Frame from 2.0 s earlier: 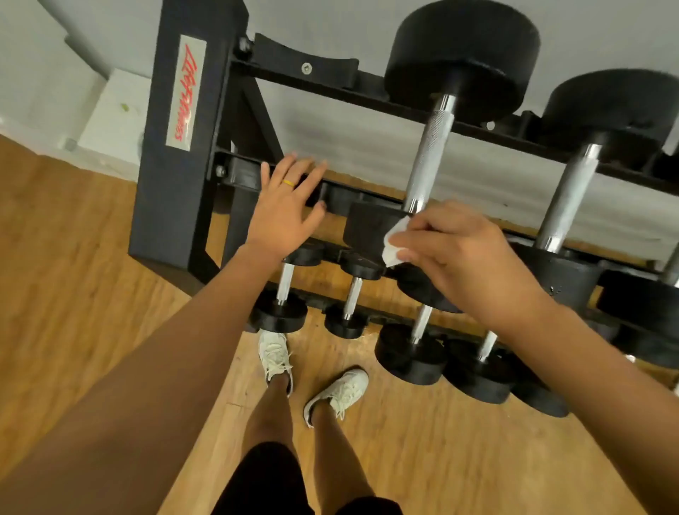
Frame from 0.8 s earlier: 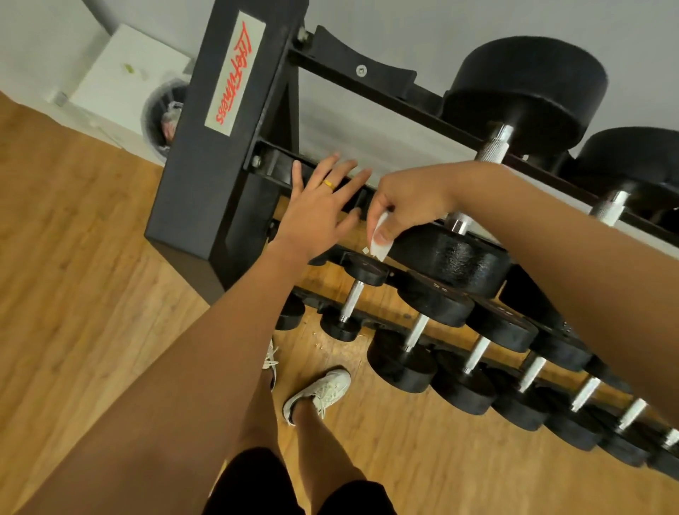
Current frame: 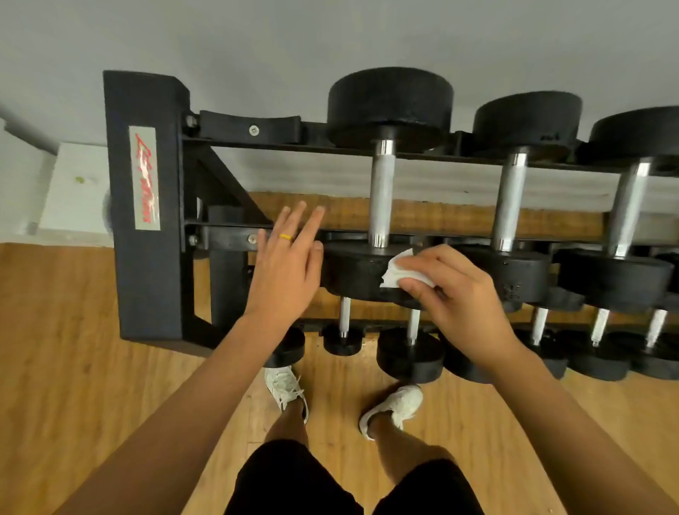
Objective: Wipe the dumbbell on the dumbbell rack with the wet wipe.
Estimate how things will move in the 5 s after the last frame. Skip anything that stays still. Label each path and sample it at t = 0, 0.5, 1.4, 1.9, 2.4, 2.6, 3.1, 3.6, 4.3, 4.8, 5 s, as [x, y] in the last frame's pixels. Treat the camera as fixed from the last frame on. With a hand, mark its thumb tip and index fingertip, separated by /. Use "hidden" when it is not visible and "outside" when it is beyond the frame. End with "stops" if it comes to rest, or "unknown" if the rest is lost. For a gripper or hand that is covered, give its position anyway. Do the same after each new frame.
white wet wipe: [401, 271] [588, 236] [597, 111] [591, 117] [584, 133] [590, 114] [588, 130] [582, 112] [542, 126] [489, 127] [490, 134]
left hand: [313, 242]/[315, 207] [435, 257]/[420, 233] [435, 287]/[437, 257] [437, 289]/[442, 263] [432, 288]/[441, 262] [435, 288]/[441, 263] stops
right hand: [409, 280]/[404, 261] [593, 239]/[588, 220] [602, 110]/[590, 111] [591, 117]/[578, 118] [590, 135]/[585, 125] [596, 111]/[591, 102] [589, 137]/[592, 119] [583, 122]/[584, 105] [553, 134]/[544, 123] [497, 105]/[478, 113] [491, 124]/[478, 131]

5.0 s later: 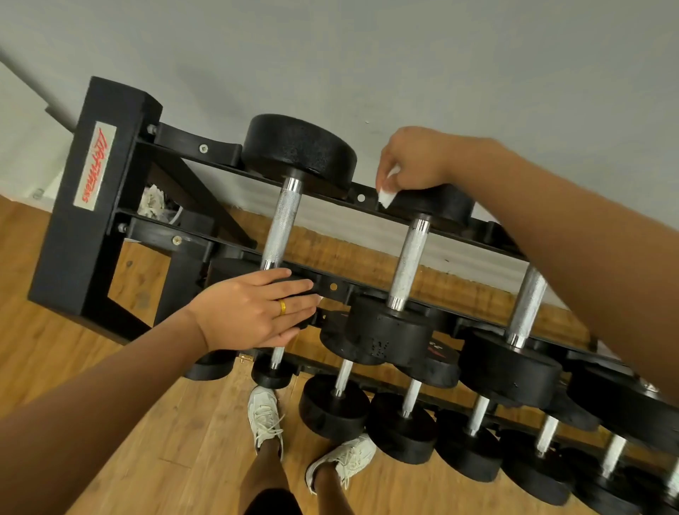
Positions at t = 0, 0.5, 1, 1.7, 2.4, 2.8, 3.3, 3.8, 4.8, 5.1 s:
white wet wipe: [387, 194] [401, 201] [385, 200] [442, 264] [425, 256] [424, 255] [427, 240] [421, 264] [435, 246] [423, 254]
left hand: [299, 322]/[313, 301] [299, 321]/[312, 299] [299, 320]/[312, 299] [299, 335]/[312, 318] stops
right hand: [386, 186]/[379, 190] [401, 198]/[392, 202] [383, 192]/[375, 194] [445, 262]/[448, 255] [425, 248]/[428, 244] [426, 248]/[429, 243] [430, 234]/[426, 227] [421, 264]/[421, 255] [435, 244]/[439, 239] [425, 251]/[426, 244]

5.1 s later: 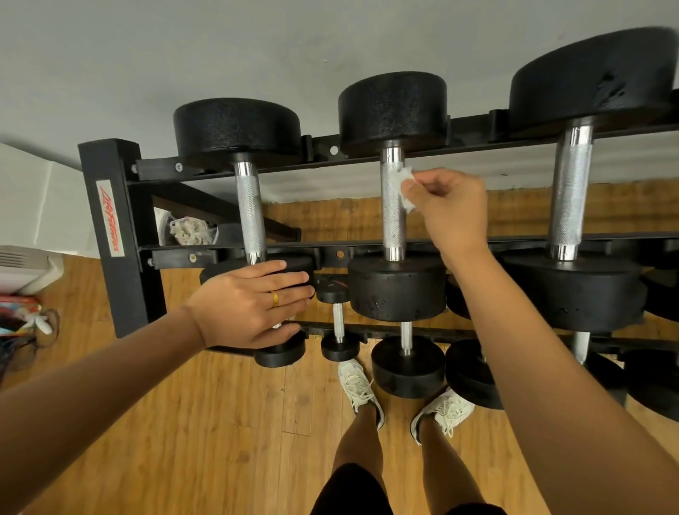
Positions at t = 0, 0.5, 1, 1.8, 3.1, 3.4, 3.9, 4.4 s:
white wet wipe: [405, 187] [402, 173] [404, 241] [400, 161] [391, 231] [391, 250] [392, 181] [381, 207]
right hand: [405, 183]/[406, 175] [404, 167]/[405, 165] [403, 240]/[404, 232] [397, 165]/[407, 152] [391, 233]/[391, 218] [395, 251]/[388, 236] [395, 188]/[387, 165] [383, 210]/[375, 194]

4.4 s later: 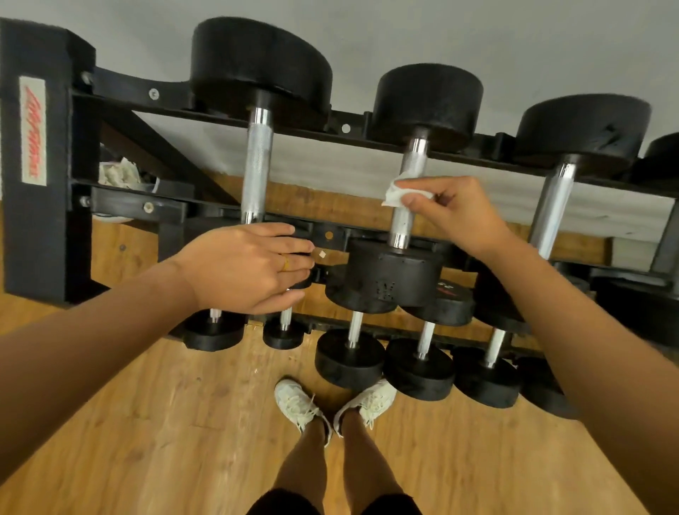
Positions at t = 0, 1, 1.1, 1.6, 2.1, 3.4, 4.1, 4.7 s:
white wet wipe: [402, 193] [389, 237] [390, 216] [390, 156] [398, 179] [396, 188] [399, 190] [390, 230]
left hand: [303, 288]/[306, 265] [306, 288]/[304, 264] [305, 288]/[302, 265] [305, 291]/[299, 272] [303, 291]/[295, 274] [304, 293]/[296, 272] [304, 293]/[297, 270] [306, 291]/[302, 265]
right hand: [405, 197]/[397, 180] [393, 241]/[379, 229] [393, 222]/[384, 207] [414, 183]/[391, 167] [465, 188]/[401, 181] [426, 231]/[385, 222] [429, 193]/[386, 168] [411, 238]/[377, 230]

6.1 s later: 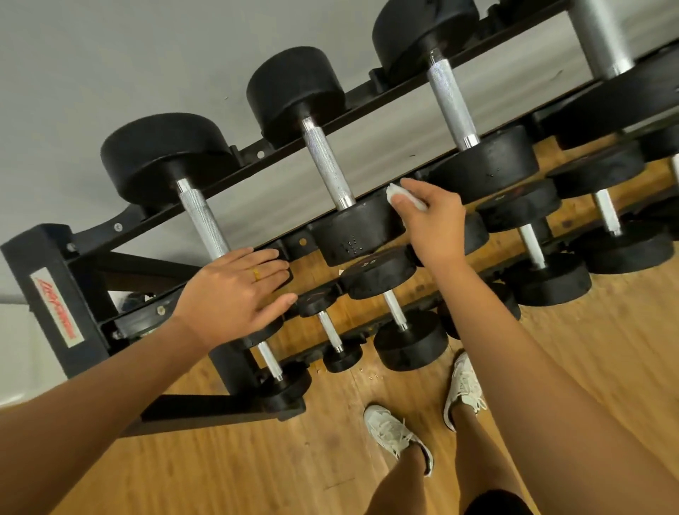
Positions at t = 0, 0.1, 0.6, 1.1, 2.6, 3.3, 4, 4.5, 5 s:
white wet wipe: [402, 195] [398, 196] [392, 218] [389, 213] [346, 231] [327, 246] [340, 273] [306, 231] [397, 216]
right hand: [395, 195]/[401, 180] [395, 195]/[396, 185] [393, 222]/[393, 204] [387, 207]/[391, 195] [369, 245]/[345, 230] [367, 269]/[335, 258] [365, 296]/[341, 282] [333, 260]/[316, 252] [399, 217]/[392, 196]

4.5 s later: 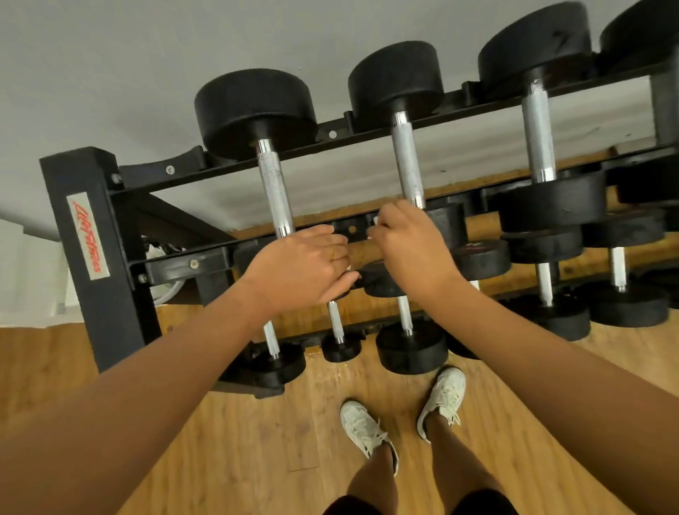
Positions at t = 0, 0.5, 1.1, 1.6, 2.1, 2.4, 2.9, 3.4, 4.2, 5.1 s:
white wet wipe: [377, 221] [481, 228] [661, 125] [609, 19] [603, 22] [600, 34] [599, 20] [585, 4] [519, 50] [496, 68]
left hand: [354, 271]/[341, 258] [370, 266]/[358, 260] [461, 248]/[465, 226] [486, 242]/[467, 235] [482, 229]/[469, 228] [488, 229]/[469, 225] [491, 227]/[467, 224] [489, 227]/[465, 226] [492, 226]/[468, 225] [495, 228]/[463, 231]
right hand: [395, 255]/[383, 243] [485, 229]/[480, 208] [676, 109]/[657, 104] [613, 14]/[606, 6] [610, 20]/[605, 11] [608, 38]/[604, 24] [605, 16]/[600, 6] [590, 4]/outside [528, 35]/[505, 42] [493, 59]/[481, 69]

